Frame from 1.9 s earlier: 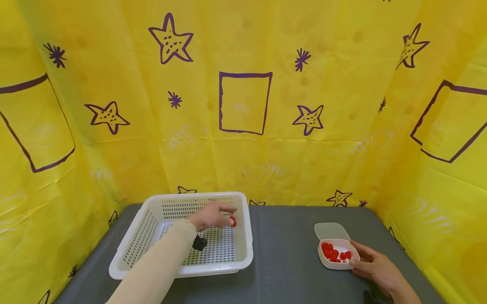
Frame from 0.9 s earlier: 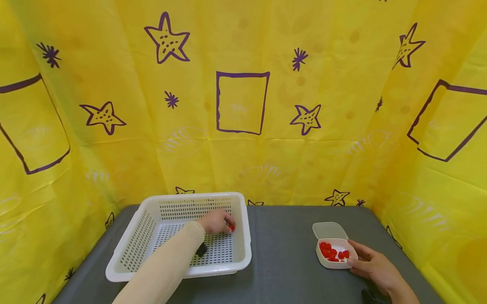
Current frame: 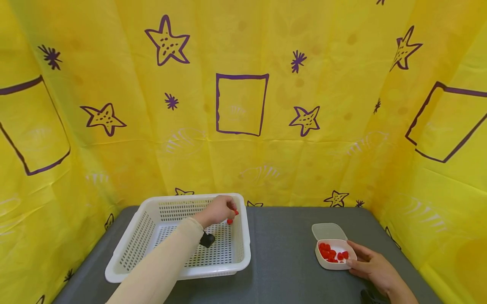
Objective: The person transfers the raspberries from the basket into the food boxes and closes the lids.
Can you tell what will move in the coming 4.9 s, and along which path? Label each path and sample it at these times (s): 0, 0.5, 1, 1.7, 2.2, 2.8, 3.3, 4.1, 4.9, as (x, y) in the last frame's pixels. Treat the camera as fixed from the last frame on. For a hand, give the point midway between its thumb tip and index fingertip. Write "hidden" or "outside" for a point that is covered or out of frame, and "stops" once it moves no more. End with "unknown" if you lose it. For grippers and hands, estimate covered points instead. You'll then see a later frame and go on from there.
red raspberry: (236, 213) (280, 204) (319, 228) (331, 247) hidden hidden hidden hidden hidden
left hand: (232, 216) (278, 207) (318, 231) (331, 250) (335, 242) (272, 184) (226, 204) (230, 225) (229, 225)

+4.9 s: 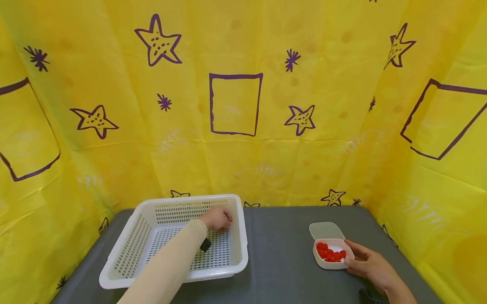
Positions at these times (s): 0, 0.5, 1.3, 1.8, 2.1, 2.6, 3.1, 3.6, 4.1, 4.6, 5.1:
red raspberry: hidden hidden (303, 211) (323, 238) (326, 246) hidden hidden hidden hidden hidden hidden
translucent food box lid: (326, 231) (326, 231) (326, 231) (326, 231) (326, 231) (326, 231) (326, 231) (326, 231) (326, 231) (330, 216) (332, 217)
left hand: (225, 227) (231, 208) (303, 213) (321, 240) (325, 248) (325, 249) (293, 220) unknown
right hand: (344, 254) (343, 254) (344, 254) (344, 254) (344, 254) (344, 254) (355, 238) (347, 225) (338, 233) (344, 220) (344, 219)

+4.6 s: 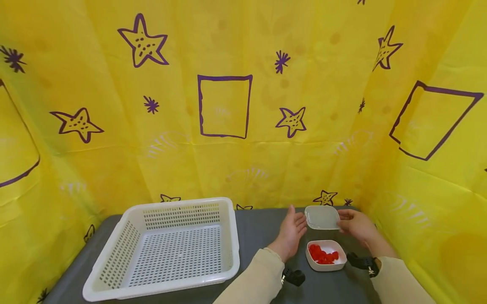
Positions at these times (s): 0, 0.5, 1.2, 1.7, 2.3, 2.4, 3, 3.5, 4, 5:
translucent food box lid: (322, 217) (324, 219) (324, 225) (324, 231) (326, 248) (326, 249) (327, 253) (327, 253) (326, 252) (326, 256)
left hand: (297, 211) (308, 219) (312, 226) (311, 231) (316, 251) (317, 252) (317, 258) (316, 260) (317, 259) (318, 252)
right hand: (335, 220) (335, 220) (337, 226) (335, 235) (336, 251) (337, 253) (335, 256) (334, 255) (335, 255) (330, 253)

